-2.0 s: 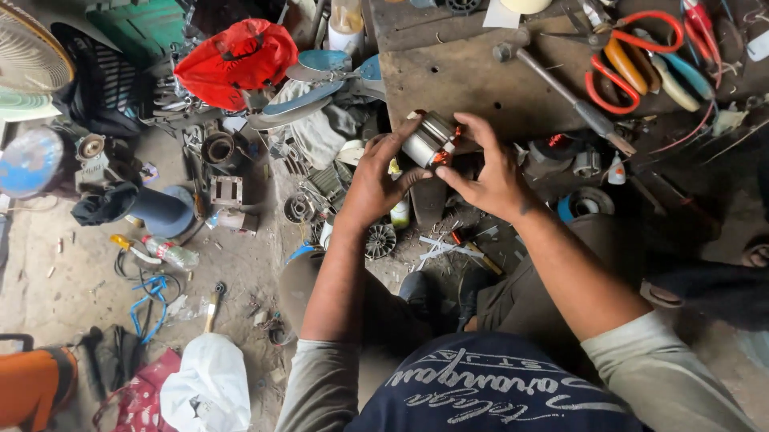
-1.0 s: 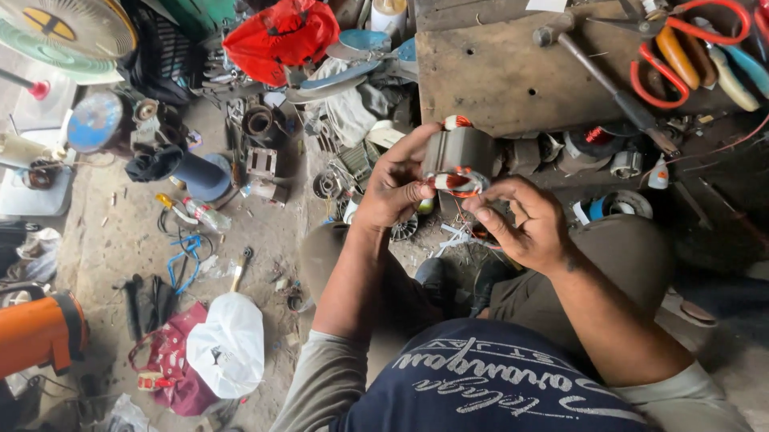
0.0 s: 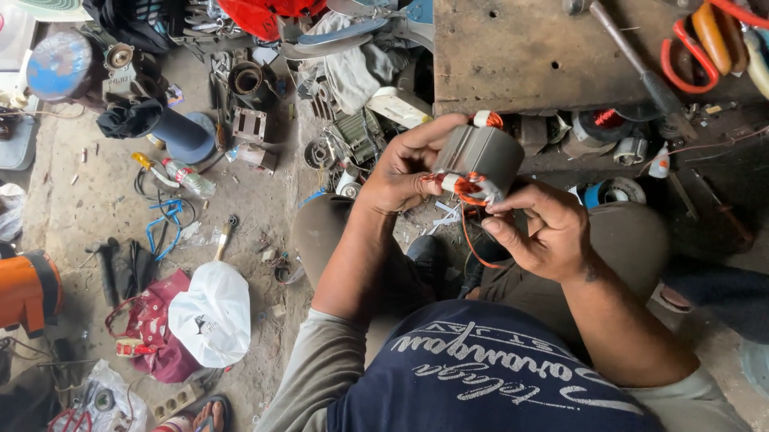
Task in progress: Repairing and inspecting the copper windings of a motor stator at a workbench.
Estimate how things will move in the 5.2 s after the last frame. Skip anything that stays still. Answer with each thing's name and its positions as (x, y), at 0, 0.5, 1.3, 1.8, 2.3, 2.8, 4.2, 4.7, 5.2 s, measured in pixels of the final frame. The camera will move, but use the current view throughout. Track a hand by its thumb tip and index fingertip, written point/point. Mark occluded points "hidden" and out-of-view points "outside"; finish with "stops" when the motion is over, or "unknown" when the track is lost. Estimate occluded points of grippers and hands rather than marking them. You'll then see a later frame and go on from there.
metal motor stator with copper windings: (478, 162) (473, 90) (471, 93) (479, 73) (480, 81) (482, 79) (465, 78) (460, 85) (479, 79)
left hand: (445, 190)/(459, 116) (461, 124)/(467, 62) (469, 133)/(458, 76) (479, 134)/(461, 54) (490, 121)/(462, 58) (489, 114)/(466, 55) (474, 117)/(456, 43) (471, 56)/(472, 44) (483, 60)/(484, 44)
right hand: (491, 220)/(497, 211) (505, 135)/(500, 120) (527, 162)/(511, 148) (529, 165)/(517, 146) (486, 156)/(475, 145) (496, 103)/(500, 107) (472, 108)/(461, 114) (463, 105)/(463, 118) (541, 165)/(533, 152)

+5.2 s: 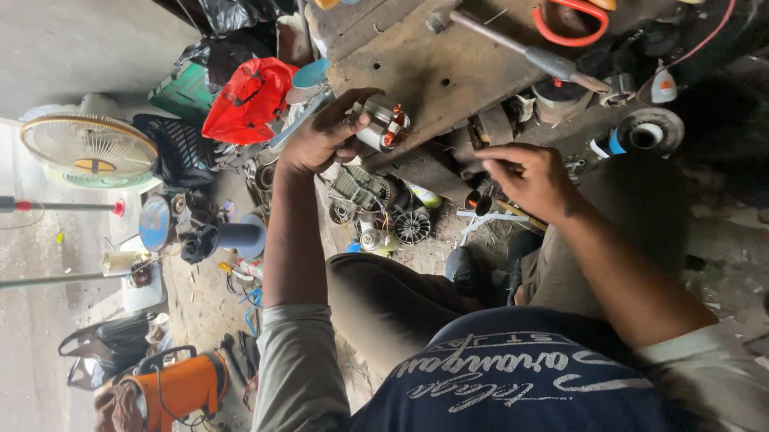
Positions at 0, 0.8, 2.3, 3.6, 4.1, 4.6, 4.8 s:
metal motor stator with copper windings: (382, 124) (367, 122) (377, 103) (375, 116) stops
left hand: (368, 114)/(378, 90) (324, 120)/(319, 102) (374, 115)/(357, 90) (383, 129)/(351, 106) (375, 138)/(352, 115) stops
right hand: (486, 162)/(473, 154) (405, 128)/(403, 127) (421, 137)/(412, 129) (421, 164)/(414, 159) (425, 165)/(415, 164) (429, 178)/(420, 177) (434, 186)/(424, 181)

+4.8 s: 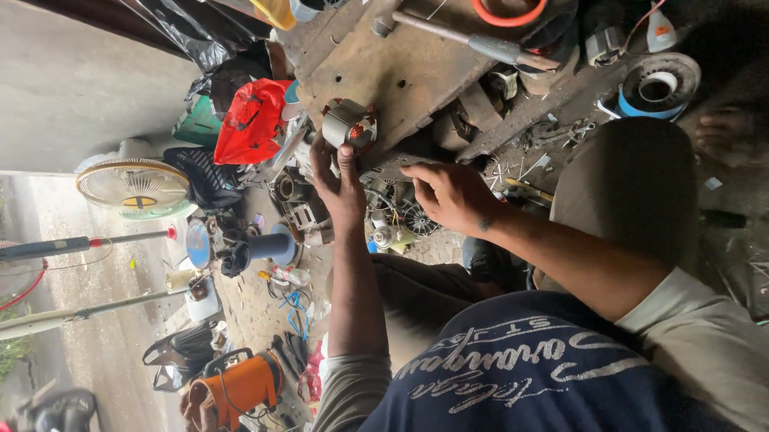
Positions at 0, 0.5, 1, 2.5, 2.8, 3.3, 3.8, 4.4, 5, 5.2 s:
left hand: (347, 144)/(328, 127) (362, 166)/(333, 144) (381, 170)/(333, 136) (337, 131)/(348, 103) (339, 131)/(342, 100) (335, 134)/(329, 116) (350, 163)/(313, 143) (325, 119)/(320, 100) (336, 120)/(324, 101) (348, 133)/(325, 110)
right hand: (416, 179)/(407, 175) (403, 193)/(386, 181) (388, 194)/(374, 188) (431, 153)/(416, 148) (413, 140)/(399, 136) (385, 128)/(384, 125) (383, 129)/(385, 126) (372, 116)/(379, 116) (398, 147)/(390, 144) (398, 163)/(388, 160)

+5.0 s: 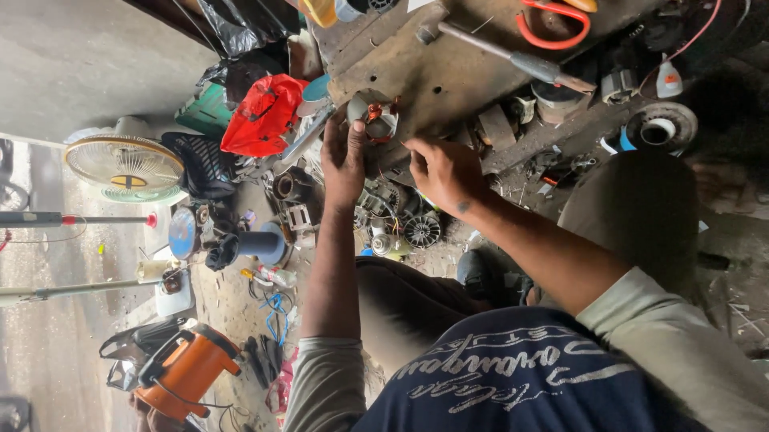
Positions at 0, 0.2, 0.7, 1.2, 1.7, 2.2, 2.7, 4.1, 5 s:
metal motor stator with copper windings: (373, 116) (378, 120) (366, 137) (376, 133) (375, 133) (374, 137) (373, 135) (383, 135) (373, 141)
left hand: (366, 119)/(355, 101) (375, 133)/(355, 109) (369, 162)/(340, 127) (399, 157)/(351, 126) (399, 154)/(352, 124) (407, 158)/(351, 129) (398, 153)/(349, 127) (345, 120)/(364, 108) (350, 135)/(349, 121)
right hand: (417, 154)/(410, 151) (415, 170)/(406, 166) (405, 191)/(393, 181) (396, 159)/(385, 161) (395, 145)/(406, 141) (399, 156)/(397, 156) (403, 155)/(405, 144) (432, 157)/(421, 147) (402, 165)/(395, 161)

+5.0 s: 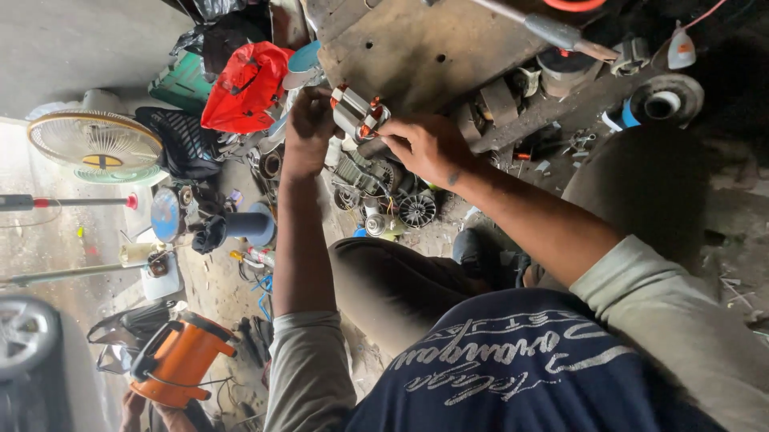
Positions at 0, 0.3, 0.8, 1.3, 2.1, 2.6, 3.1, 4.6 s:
metal motor stator with copper windings: (358, 114) (355, 108) (347, 101) (339, 99) (356, 91) (350, 96) (356, 108) (361, 104)
left hand: (334, 108)/(333, 92) (323, 116)/(328, 93) (354, 131)/(325, 101) (338, 112)/(320, 89) (356, 112)/(333, 79) (354, 124)/(328, 92) (390, 146)/(339, 103) (369, 135)/(331, 97)
right hand: (389, 139)/(382, 135) (385, 132)/(380, 133) (376, 126)/(371, 130) (380, 112)/(373, 114) (403, 118)/(397, 120) (396, 158)/(386, 147) (389, 136)/(374, 137) (382, 115)/(385, 124)

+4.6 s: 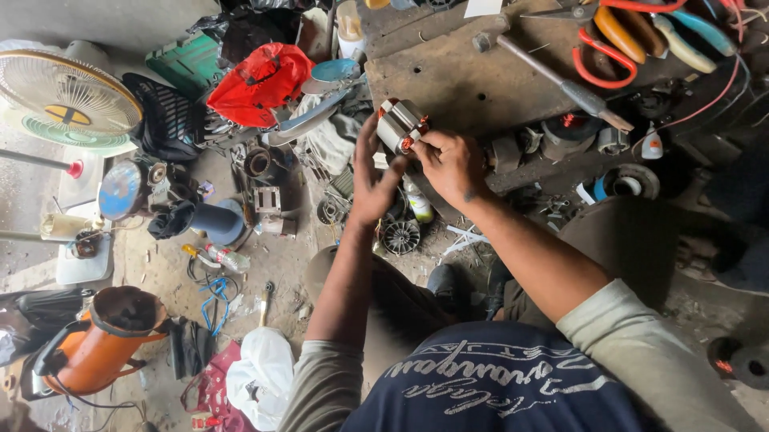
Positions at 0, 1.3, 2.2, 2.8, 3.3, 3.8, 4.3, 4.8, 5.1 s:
metal motor stator with copper windings: (401, 126) (397, 124) (393, 124) (400, 106) (392, 107) (392, 112) (376, 115) (383, 120) (381, 125)
left hand: (405, 155)/(375, 113) (389, 123)/(395, 92) (366, 117)/(356, 107) (387, 110)/(381, 93) (387, 109)/(383, 94) (385, 110)/(379, 101) (355, 123)/(368, 115) (377, 132)/(372, 116) (363, 143)/(365, 119)
right hand: (417, 140)/(416, 149) (477, 172)/(465, 163) (429, 135)/(427, 132) (426, 128)/(428, 123) (427, 140)/(420, 134) (430, 161)/(423, 154) (422, 165)/(411, 153) (431, 172)/(416, 163) (420, 190)/(405, 175)

